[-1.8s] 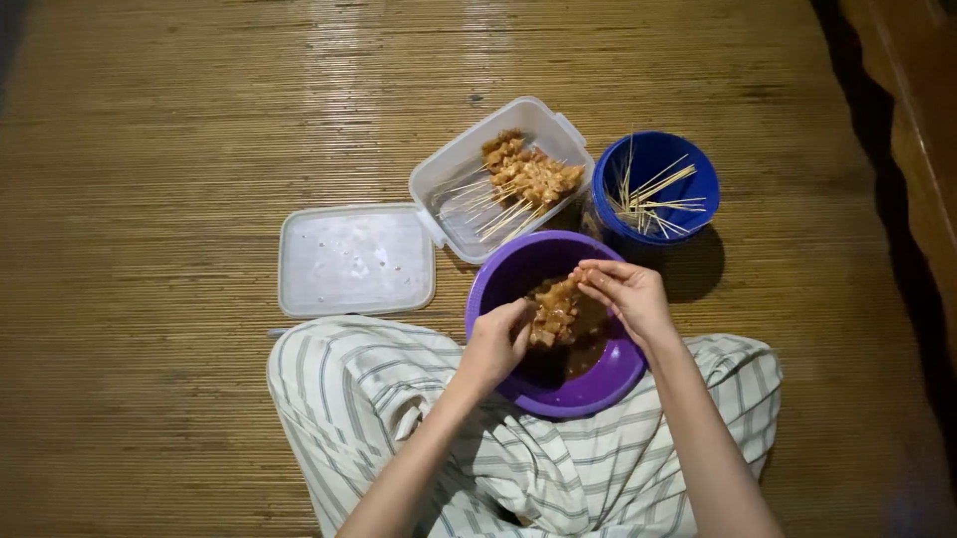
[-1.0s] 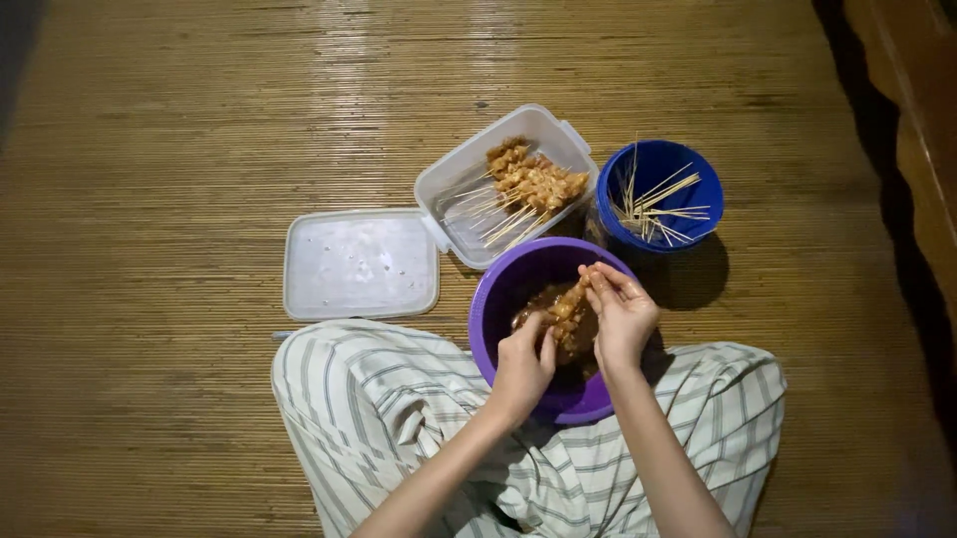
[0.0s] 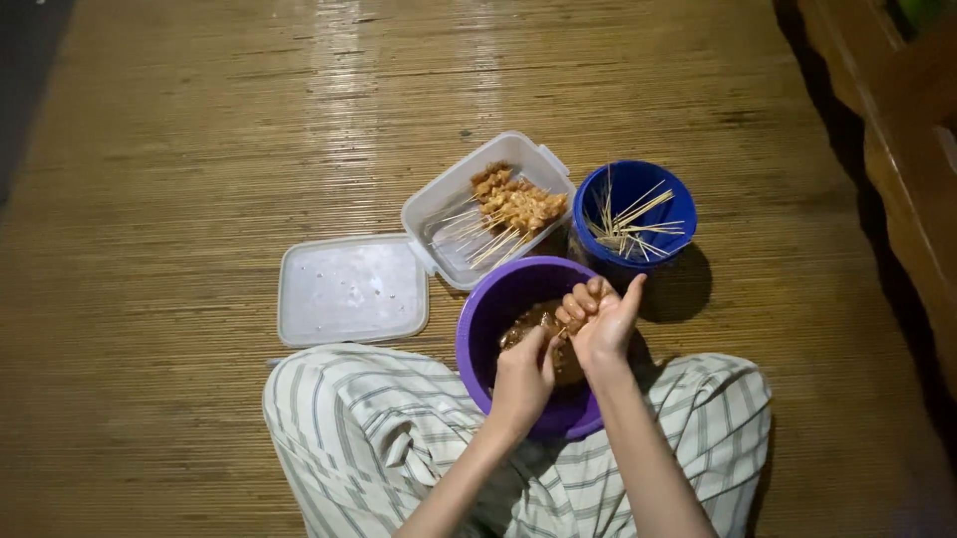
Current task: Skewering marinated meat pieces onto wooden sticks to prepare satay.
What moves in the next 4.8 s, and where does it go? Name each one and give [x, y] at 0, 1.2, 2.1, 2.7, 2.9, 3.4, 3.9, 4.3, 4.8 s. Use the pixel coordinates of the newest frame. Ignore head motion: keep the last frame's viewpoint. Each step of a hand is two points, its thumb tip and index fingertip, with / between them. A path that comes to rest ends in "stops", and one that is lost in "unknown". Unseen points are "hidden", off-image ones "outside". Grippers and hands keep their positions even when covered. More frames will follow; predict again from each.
wooden satay skewer: hidden hidden hidden [502, 332] [505, 328] [540, 322] [544, 327] [543, 337] [507, 316]
marinated meat piece: hidden hidden hidden hidden [527, 314] [566, 304] [570, 319] [563, 332] [516, 307]
left hand: [555, 340]/[550, 339] [570, 175]/[573, 164] [551, 173]/[548, 173] [503, 332]/[510, 332] [502, 335]/[507, 338] [532, 336]/[535, 323] [533, 340]/[542, 325] [539, 355]/[542, 340] [501, 326]/[497, 323]
right hand: [647, 272]/[599, 295] [544, 372]/[558, 319] [540, 365]/[550, 334] [510, 329]/[513, 325] [528, 308]/[521, 303] [581, 306]/[570, 296] [577, 313]/[568, 307] [569, 330]/[561, 325] [545, 298]/[536, 293]

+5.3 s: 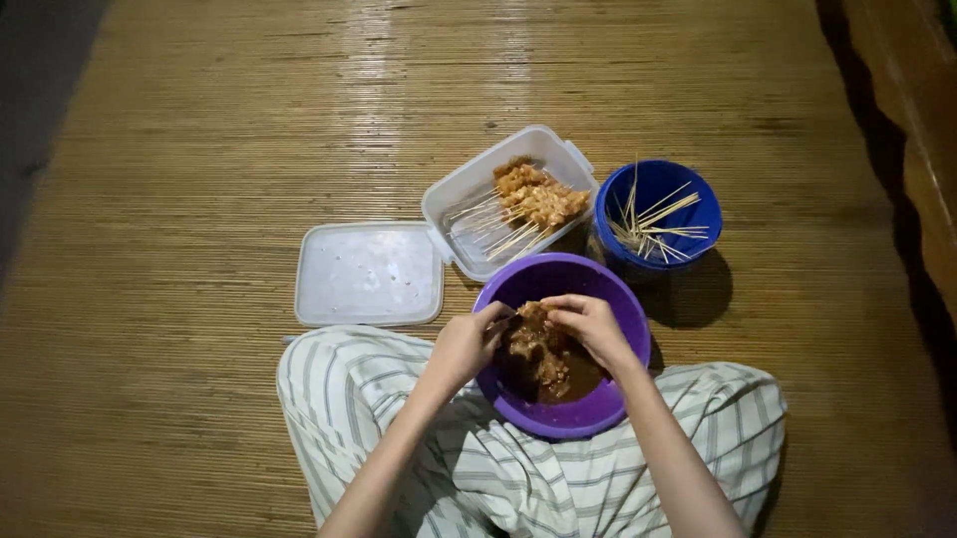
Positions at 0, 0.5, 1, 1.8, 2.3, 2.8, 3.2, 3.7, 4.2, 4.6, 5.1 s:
wooden satay skewer: [516, 314] [535, 323] [525, 327] [515, 310] [532, 318] [539, 320] [546, 322] [530, 320] [512, 312] [530, 314] [545, 324]
marinated meat piece: [528, 309] [549, 321] [531, 327] [519, 309] [537, 318] hidden hidden hidden hidden hidden hidden
marinated meat piece: hidden hidden hidden [555, 302] [580, 314] [581, 308] [579, 313] [547, 310] hidden hidden hidden
left hand: [507, 327]/[509, 312] [525, 336]/[521, 325] [525, 334]/[515, 330] [501, 326]/[504, 313] [517, 334]/[518, 323] [521, 338]/[524, 324] [527, 331]/[536, 322] [523, 325]/[513, 313] [499, 329]/[496, 322] [510, 334]/[512, 323] [526, 338]/[524, 332]
right hand: [550, 315]/[543, 305] [577, 314]/[571, 305] [553, 321]/[546, 313] [561, 298]/[545, 294] [582, 310]/[575, 305] [591, 310]/[580, 294] [592, 307]/[584, 298] [559, 303]/[550, 297] [531, 313]/[536, 305] [585, 298]/[573, 289] [584, 315]/[578, 306]

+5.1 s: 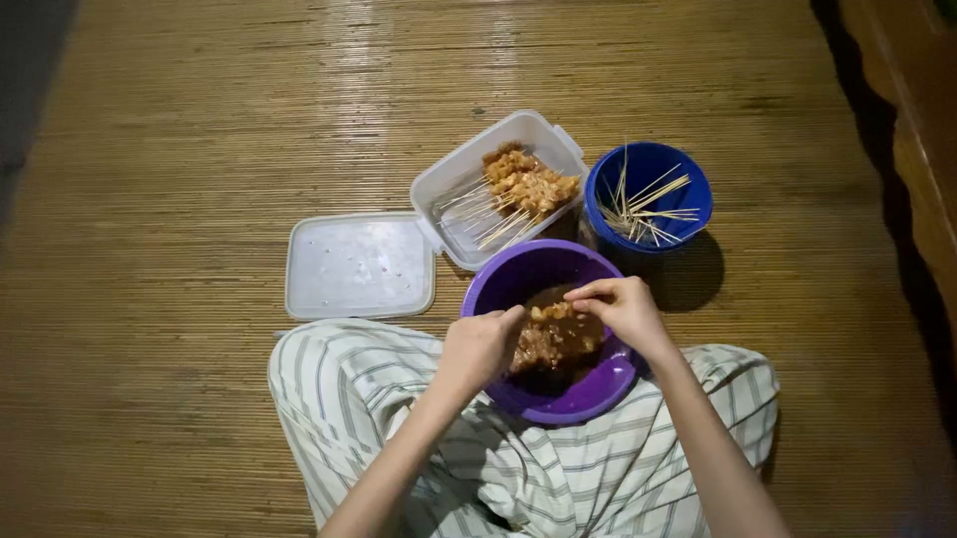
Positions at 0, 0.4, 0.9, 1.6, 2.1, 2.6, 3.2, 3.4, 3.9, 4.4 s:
wooden satay skewer: [537, 314] [538, 311] [539, 312] [558, 308] [556, 301] [489, 180] hidden hidden hidden hidden
left hand: [518, 328]/[515, 322] [519, 324]/[520, 319] [525, 328]/[531, 316] [546, 313]/[545, 320] [545, 315]/[541, 318] [483, 190]/[481, 176] [613, 169]/[607, 168] [619, 180]/[601, 170] [572, 215]/[597, 177] [518, 274]/[526, 279]
right hand: [576, 303]/[570, 295] [591, 295]/[581, 287] [591, 295]/[577, 289] [614, 260]/[583, 270] [637, 260]/[576, 266] [525, 343]/[538, 308] [533, 350]/[541, 304] [534, 359]/[544, 314] [536, 351]/[540, 327] [512, 345]/[517, 348]

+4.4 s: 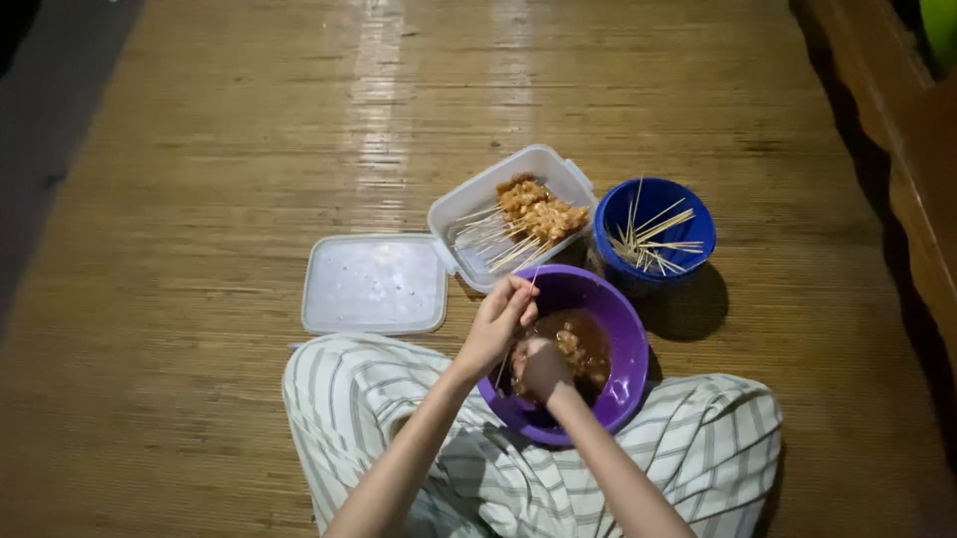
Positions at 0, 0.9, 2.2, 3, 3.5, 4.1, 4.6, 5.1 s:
marinated meat piece: hidden hidden hidden hidden hidden [583, 315] [583, 315] [552, 314]
left hand: [526, 291]/[534, 297] [645, 163]/[647, 156] [635, 186]/[634, 190] [640, 183]/[631, 176] [635, 187]/[623, 177] [562, 338]/[573, 314] [548, 349]/[556, 330] [538, 332]/[543, 320]
right hand: [516, 361]/[521, 365] [533, 360]/[531, 349] [539, 351]/[538, 352] [538, 355]/[537, 355] [542, 354]/[537, 352] [597, 322]/[595, 306] [587, 318]/[595, 305] [558, 315]/[557, 297]

